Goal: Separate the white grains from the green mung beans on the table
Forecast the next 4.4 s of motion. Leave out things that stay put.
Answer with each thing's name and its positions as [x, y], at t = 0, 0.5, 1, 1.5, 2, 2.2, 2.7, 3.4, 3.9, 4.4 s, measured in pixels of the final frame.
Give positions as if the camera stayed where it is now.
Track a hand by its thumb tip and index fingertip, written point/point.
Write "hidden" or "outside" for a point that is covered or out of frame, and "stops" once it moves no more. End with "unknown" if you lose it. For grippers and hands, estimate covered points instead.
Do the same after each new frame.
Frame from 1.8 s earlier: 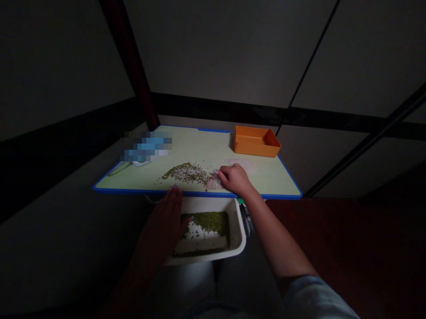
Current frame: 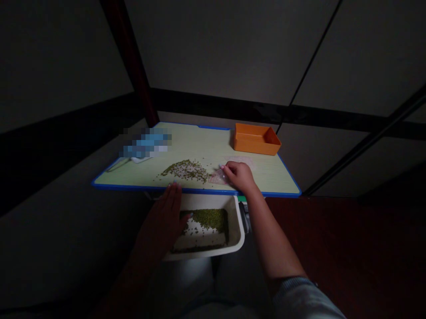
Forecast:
translucent pink plastic scraper: [218, 176] [218, 180] [210, 180] [215, 178] [218, 177] [224, 175] [224, 176] [228, 169] stops
right hand: [221, 167]/[226, 177] [219, 171]/[224, 179] [210, 171]/[214, 178] [219, 169]/[222, 178] [222, 170]/[226, 177] [229, 167]/[232, 175] [232, 167]/[234, 175] [232, 162]/[236, 167] [233, 164]/[237, 169] [232, 165]/[236, 171]

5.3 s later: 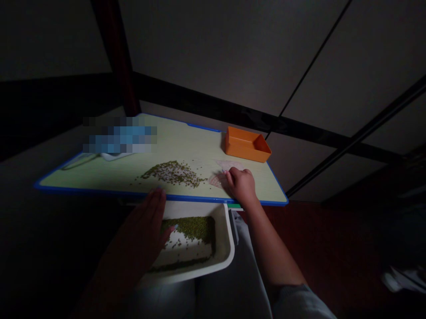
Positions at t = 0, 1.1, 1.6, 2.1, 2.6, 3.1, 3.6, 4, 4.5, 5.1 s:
translucent pink plastic scraper: [218, 179] [218, 177] [219, 177] [220, 176] [217, 174] [225, 169] [226, 165] [220, 167] [205, 174] [201, 175]
right hand: [225, 172]/[228, 178] [225, 170]/[230, 175] [226, 171]/[229, 177] [228, 170]/[231, 175] [224, 168]/[228, 172] [232, 164]/[235, 168] [228, 159]/[234, 164] [226, 163]/[230, 166] [211, 169]/[215, 172] [204, 175]/[210, 173]

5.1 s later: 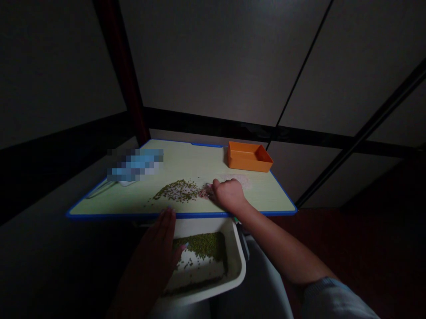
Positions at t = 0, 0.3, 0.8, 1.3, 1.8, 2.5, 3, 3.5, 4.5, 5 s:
translucent pink plastic scraper: [208, 191] [214, 188] [206, 169] [199, 174] [205, 184] [214, 183] [227, 189] [228, 194] [226, 200] [225, 204]
right hand: [211, 190]/[217, 188] [217, 185]/[223, 184] [209, 164]/[213, 164] [201, 171]/[205, 169] [209, 181]/[213, 178] [220, 179]/[223, 178] [230, 183]/[234, 189] [231, 186]/[233, 192] [226, 192]/[231, 199] [224, 197]/[232, 200]

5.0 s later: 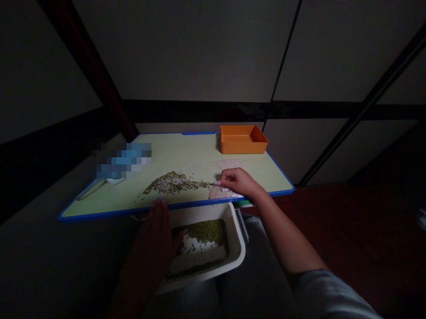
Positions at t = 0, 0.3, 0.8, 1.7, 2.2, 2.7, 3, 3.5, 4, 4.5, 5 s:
translucent pink plastic scraper: [218, 191] [219, 186] [217, 186] [215, 185] [199, 191] [222, 180] [221, 178] [215, 182] [220, 181] [220, 187] [220, 183]
right hand: [216, 184]/[225, 186] [218, 179]/[226, 183] [217, 179]/[224, 183] [216, 176]/[222, 181] [200, 182]/[207, 186] [224, 172]/[229, 177] [225, 170]/[228, 175] [216, 173]/[221, 178] [222, 172]/[226, 178] [221, 177]/[226, 182] [223, 174]/[228, 179]

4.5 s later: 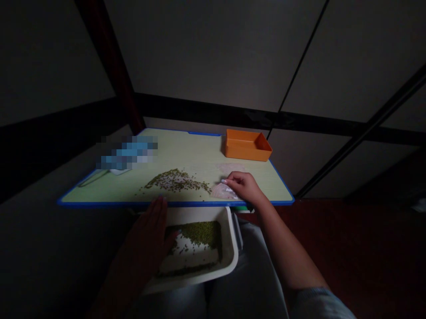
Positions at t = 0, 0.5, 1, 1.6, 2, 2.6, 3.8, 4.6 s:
translucent pink plastic scraper: [221, 190] [222, 186] [221, 187] [219, 187] [223, 183] [222, 183] [220, 180] [229, 173]
right hand: [223, 180]/[227, 186] [225, 177]/[229, 183] [224, 179]/[227, 185] [222, 178]/[226, 184] [228, 175]/[231, 181] [228, 175]/[230, 180] [225, 172]/[228, 176] [235, 168]/[237, 172]

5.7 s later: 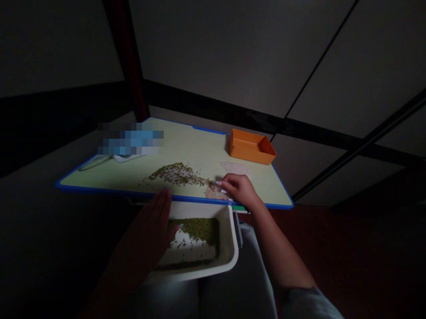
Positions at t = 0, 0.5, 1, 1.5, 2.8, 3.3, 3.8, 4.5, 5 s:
translucent pink plastic scraper: [215, 191] [212, 190] [226, 189] [233, 188] [223, 189] [222, 188] [218, 191] [219, 191] [209, 190]
right hand: [219, 183]/[222, 189] [218, 184]/[221, 190] [234, 180]/[236, 188] [240, 181]/[241, 188] [229, 180]/[232, 187] [228, 180]/[231, 187] [223, 183]/[227, 190] [223, 181]/[227, 189] [213, 180]/[216, 187]

